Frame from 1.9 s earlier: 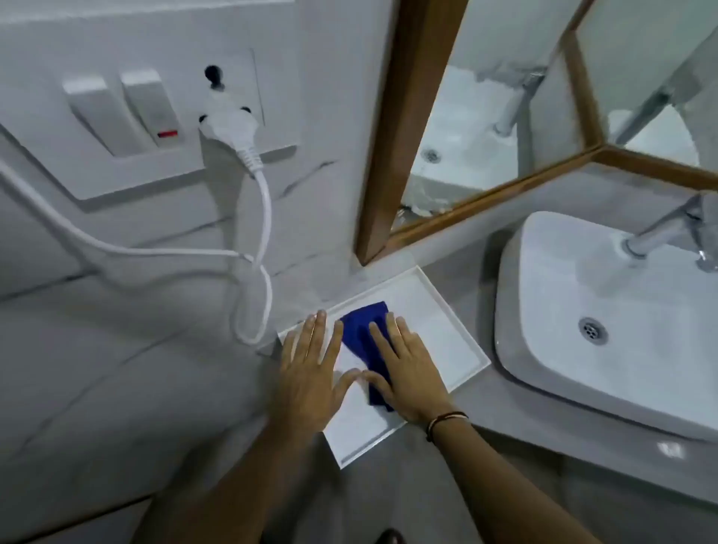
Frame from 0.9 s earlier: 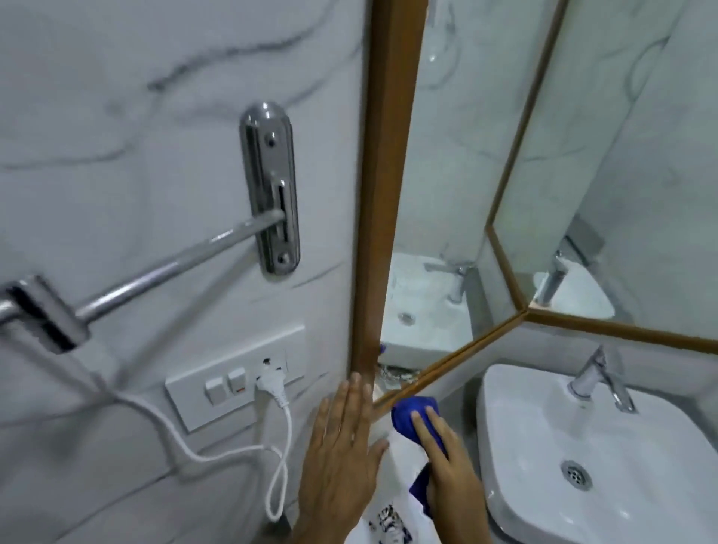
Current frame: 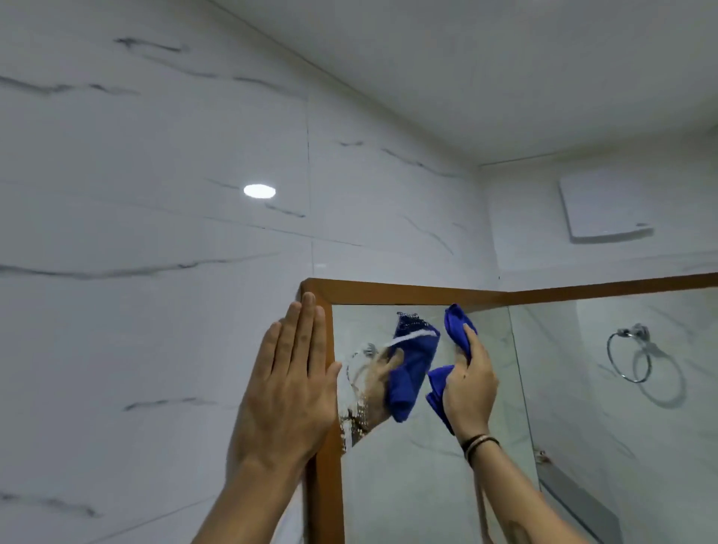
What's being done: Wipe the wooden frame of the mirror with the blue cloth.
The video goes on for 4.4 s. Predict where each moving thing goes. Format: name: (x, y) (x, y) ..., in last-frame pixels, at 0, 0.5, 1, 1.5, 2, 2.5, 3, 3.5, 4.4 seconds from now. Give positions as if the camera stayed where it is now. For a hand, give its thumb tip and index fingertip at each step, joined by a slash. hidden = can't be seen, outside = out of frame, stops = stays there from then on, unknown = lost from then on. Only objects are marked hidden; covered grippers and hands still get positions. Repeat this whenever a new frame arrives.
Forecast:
blue cloth: (453, 357) (430, 331) (386, 338) (345, 339) (345, 354) (346, 382) (354, 480) outside outside
left hand: (336, 361)/(311, 305) (329, 353)/(309, 301) (324, 348)/(304, 291) (323, 344)/(302, 292) (316, 349)/(300, 298) (321, 363)/(301, 312) (322, 436)/(302, 386) (322, 445)/(304, 393) outside/(309, 507)
right hand: (461, 356)/(463, 330) (429, 325)/(440, 308) (386, 345)/(396, 312) (344, 361)/(352, 319) (343, 384)/(354, 340) (343, 412)/(355, 363) (348, 523)/(358, 464) outside outside

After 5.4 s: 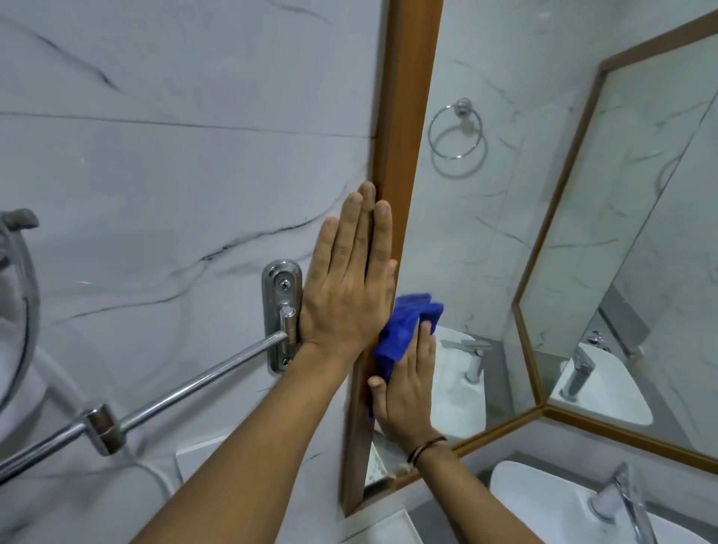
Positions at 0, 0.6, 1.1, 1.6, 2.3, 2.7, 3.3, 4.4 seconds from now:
blue cloth: (402, 332) (402, 341) (386, 415) (383, 435) (387, 472) (399, 462) (417, 447) (391, 403)
left hand: (384, 252)/(371, 204) (384, 299)/(361, 256) (380, 331)/(358, 292) (380, 330)/(355, 292) (379, 335)/(356, 301) unknown
right hand: (377, 362)/(411, 314) (375, 376)/(405, 330) (366, 438)/(389, 396) (358, 455)/(383, 417) (373, 479)/(395, 455) unknown

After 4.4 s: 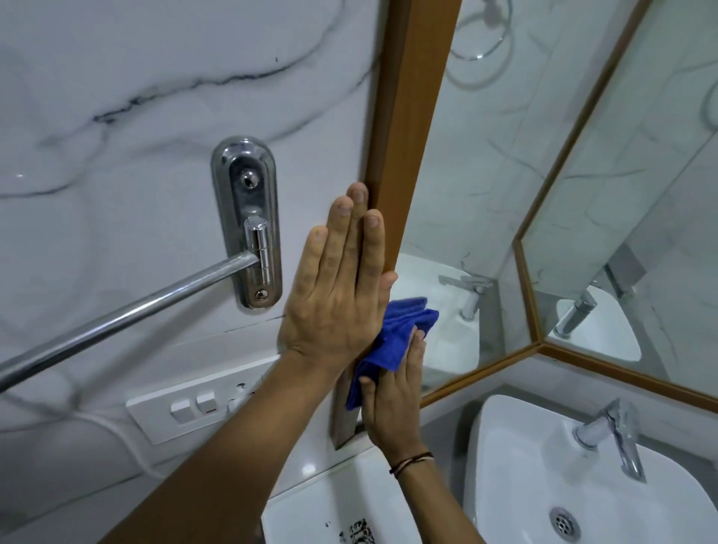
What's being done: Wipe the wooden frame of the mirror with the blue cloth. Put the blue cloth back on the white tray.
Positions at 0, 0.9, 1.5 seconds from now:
blue cloth: (389, 344) (371, 463) (339, 526)
left hand: (384, 269)/(353, 214) (337, 483)/(319, 431) outside/(309, 508)
right hand: (369, 367)/(397, 328) (375, 501)/(374, 460) outside/(360, 514)

